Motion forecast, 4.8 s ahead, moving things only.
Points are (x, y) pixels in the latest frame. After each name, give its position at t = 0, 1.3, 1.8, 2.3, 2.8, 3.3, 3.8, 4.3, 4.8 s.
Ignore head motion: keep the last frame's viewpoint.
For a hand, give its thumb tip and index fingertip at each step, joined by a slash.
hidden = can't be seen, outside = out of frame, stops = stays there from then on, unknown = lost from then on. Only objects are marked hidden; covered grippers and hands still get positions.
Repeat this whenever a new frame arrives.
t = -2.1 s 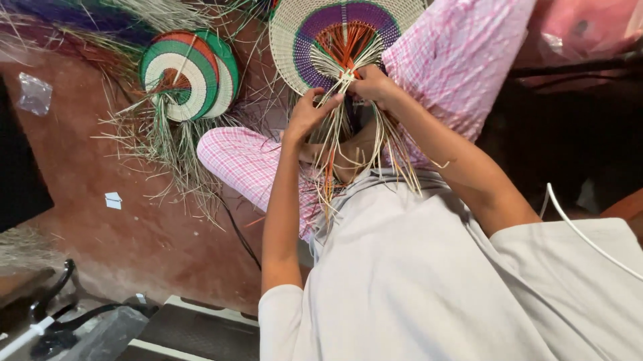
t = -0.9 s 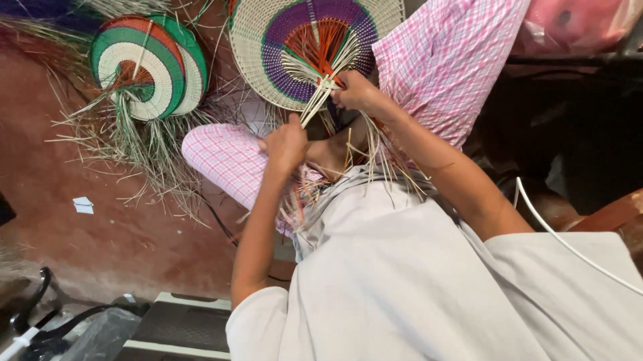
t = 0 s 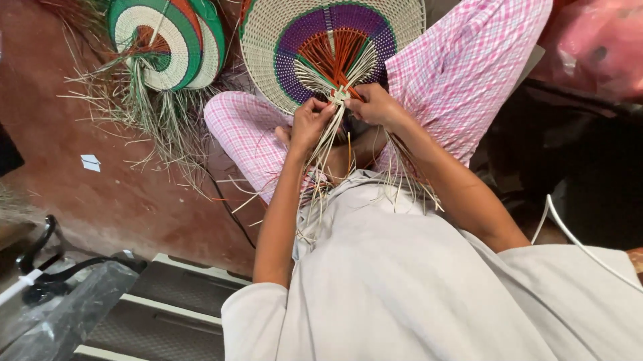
round woven straw fan with purple ring and orange center: (331, 38) (329, 43) (327, 44) (328, 43) (327, 46) (325, 48) (328, 44) (324, 47) (325, 51)
left hand: (337, 107)/(330, 106) (329, 109)/(328, 106) (328, 110)/(326, 110) (325, 107)/(323, 106) (332, 119)/(334, 118) (336, 119)/(336, 116) (338, 118)/(337, 113) (338, 115)/(339, 118) (339, 114)/(341, 118)
right hand: (347, 102)/(351, 109) (342, 108)/(352, 114) (337, 105)/(348, 116) (344, 110)/(351, 117) (347, 115)/(353, 120) (338, 118)/(350, 116) (347, 123)/(356, 119) (347, 122)/(350, 110) (328, 109)/(340, 118)

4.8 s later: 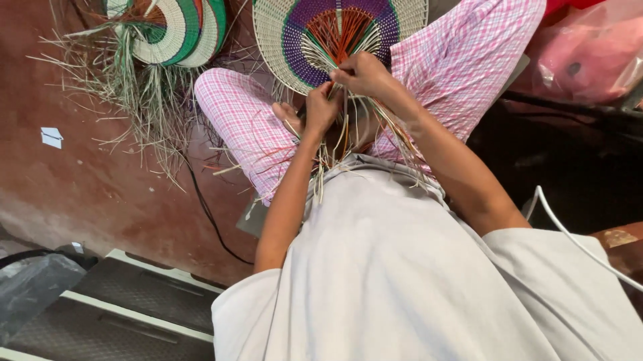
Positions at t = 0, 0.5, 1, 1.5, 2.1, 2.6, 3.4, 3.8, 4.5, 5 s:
left hand: (343, 87)/(344, 92) (343, 77)/(346, 93) (347, 78)/(343, 93) (344, 80)/(334, 99) (348, 75)/(346, 97) (345, 77)/(328, 102) (350, 76)/(347, 86) (354, 91)/(352, 90) (353, 93)/(352, 93) (352, 91)/(351, 95)
right hand: (334, 76)/(346, 86) (371, 79)/(360, 88) (373, 85)/(367, 92) (341, 76)/(340, 82) (366, 85)/(369, 84) (376, 79)/(370, 77) (339, 106)/(333, 115) (376, 86)/(365, 90) (366, 93)/(367, 95) (365, 94)/(358, 97)

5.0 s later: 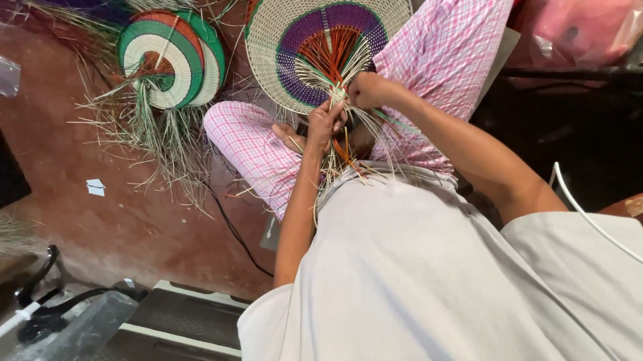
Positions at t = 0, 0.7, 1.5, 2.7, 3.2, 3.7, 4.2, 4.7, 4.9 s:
round woven straw fan with purple ring and orange center: (329, 35) (327, 34) (320, 24) (330, 25) stops
left hand: (342, 101)/(342, 105) (338, 100)/(340, 104) (331, 88)/(333, 92) (331, 88)/(330, 86) (331, 97)/(333, 103) (321, 155)/(318, 151) (290, 93)/(294, 83) (312, 84)/(323, 92) (323, 93)/(324, 95)
right hand: (357, 101)/(351, 105) (353, 107)/(359, 107) (340, 92)/(339, 80) (338, 87)/(348, 87) (342, 100)/(351, 87) (332, 74)/(347, 103) (329, 71)/(347, 98) (327, 74)/(350, 98) (329, 84)/(350, 101)

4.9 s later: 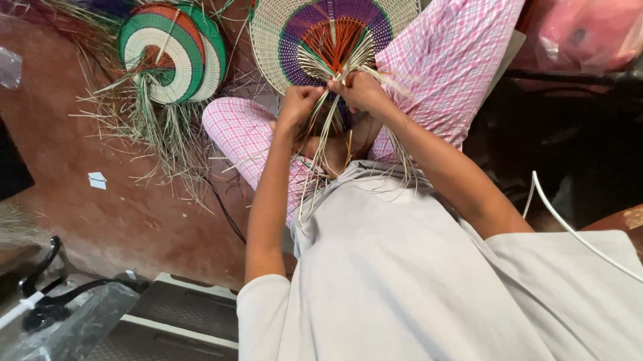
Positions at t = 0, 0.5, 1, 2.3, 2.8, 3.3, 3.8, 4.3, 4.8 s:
left hand: (323, 93)/(323, 95) (322, 88)/(324, 95) (314, 86)/(313, 100) (313, 89)/(311, 98) (346, 132)/(344, 120) (326, 86)/(331, 90) (337, 81)/(330, 89) (333, 76)/(333, 80) (336, 99)/(330, 102)
right hand: (329, 85)/(349, 102) (328, 83)/(349, 99) (329, 81)/(350, 100) (330, 80)/(353, 96) (335, 95)/(334, 88) (341, 99)/(339, 91) (344, 99)/(339, 93) (345, 99)/(339, 94) (349, 105)/(349, 107)

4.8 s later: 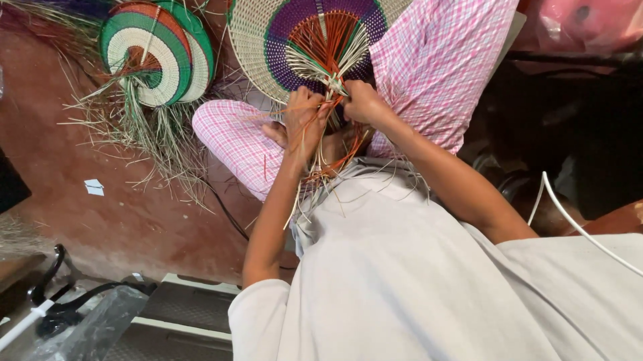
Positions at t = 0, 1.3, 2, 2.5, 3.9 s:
left hand: (330, 101)/(324, 105) (326, 109)/(324, 89) (322, 125)/(324, 91) (295, 182)/(290, 161) (344, 107)/(339, 109)
right hand: (344, 105)/(344, 107) (355, 99)/(343, 82) (353, 104)/(344, 91) (353, 107)/(342, 95) (350, 106)/(352, 93)

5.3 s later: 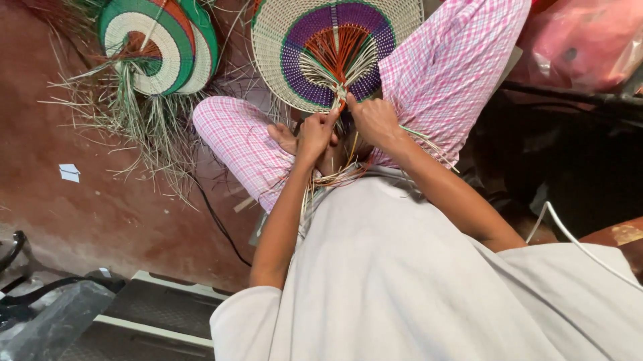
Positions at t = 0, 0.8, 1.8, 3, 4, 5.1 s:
left hand: (339, 109)/(333, 125) (338, 116)/(331, 124) (338, 102)/(337, 105) (333, 100)/(336, 106) (341, 94)/(342, 107) (336, 94)/(336, 107)
right hand: (361, 112)/(352, 101) (360, 108)/(346, 96) (346, 118)/(352, 110) (338, 94)/(338, 88) (354, 106)/(356, 101) (349, 101)/(345, 97)

